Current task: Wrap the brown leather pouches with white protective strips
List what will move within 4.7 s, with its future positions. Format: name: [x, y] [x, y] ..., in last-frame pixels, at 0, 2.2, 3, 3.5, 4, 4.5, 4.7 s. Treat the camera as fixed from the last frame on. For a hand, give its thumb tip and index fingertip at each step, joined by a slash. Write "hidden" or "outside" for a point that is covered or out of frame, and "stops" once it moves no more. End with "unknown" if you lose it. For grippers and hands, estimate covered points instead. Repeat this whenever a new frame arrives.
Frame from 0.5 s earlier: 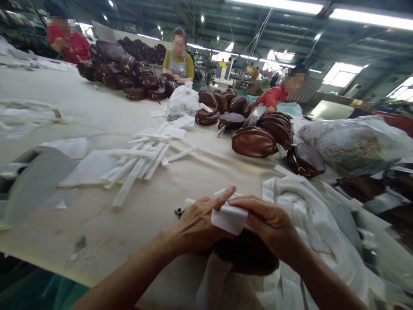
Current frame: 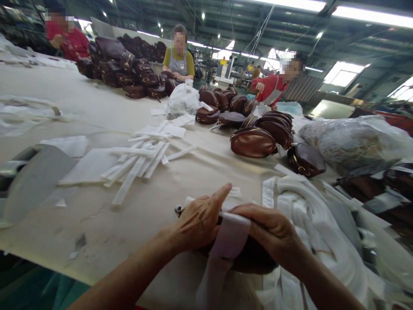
brown oval leather pouch: [237, 245] [213, 241] [207, 235] [210, 237] [213, 235] stops
white protective strip: [229, 238] [208, 238] [215, 234] [220, 235] [219, 236] [221, 239] [221, 239]
left hand: [226, 219]/[232, 191] [213, 213]/[209, 210] [216, 208]/[207, 210] [213, 203]/[206, 209] [213, 203]/[216, 206] [218, 226]/[216, 226] [218, 237]/[218, 238]
right hand: [238, 221]/[227, 220] [210, 287]/[211, 291] [223, 249]/[217, 229] [226, 262]/[217, 246] stops

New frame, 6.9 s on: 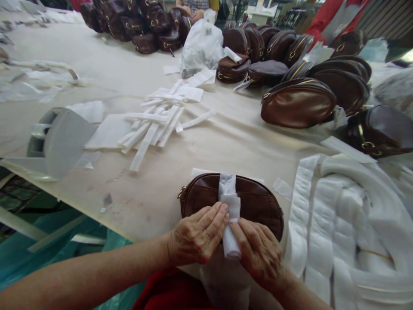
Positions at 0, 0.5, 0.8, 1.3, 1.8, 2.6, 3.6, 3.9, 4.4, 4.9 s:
left hand: [218, 235]/[229, 220] [212, 233]/[226, 222] [212, 234]/[228, 225] [207, 247]/[231, 231] [232, 250]/[230, 232] [230, 248]/[228, 233] [238, 265]/[234, 231] [238, 268]/[236, 235] [235, 263]/[233, 236] [235, 265]/[232, 237]
right hand: [243, 239]/[230, 226] [248, 237]/[232, 229] [247, 239]/[231, 229] [248, 250]/[231, 231] [268, 255]/[260, 236] [273, 233]/[285, 219] [248, 245]/[235, 230] [249, 244]/[235, 229] [248, 293]/[235, 275] [245, 299]/[237, 304]

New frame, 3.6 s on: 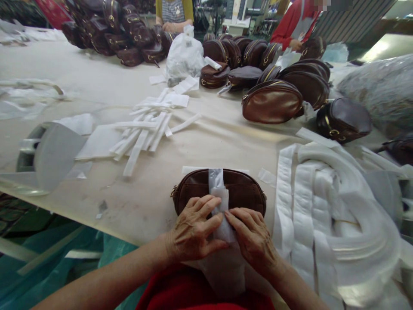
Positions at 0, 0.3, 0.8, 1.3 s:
right hand: [237, 227]/[225, 215] [238, 226]/[225, 215] [241, 270]/[229, 256] [239, 275]/[233, 281]

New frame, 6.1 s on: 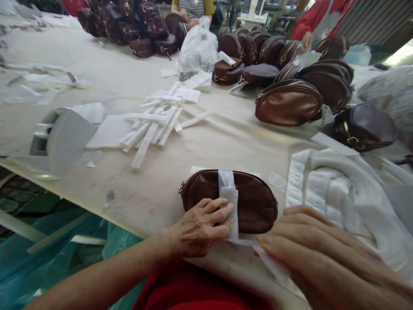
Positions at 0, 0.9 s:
left hand: [222, 233]/[231, 226] [218, 232]/[222, 231]

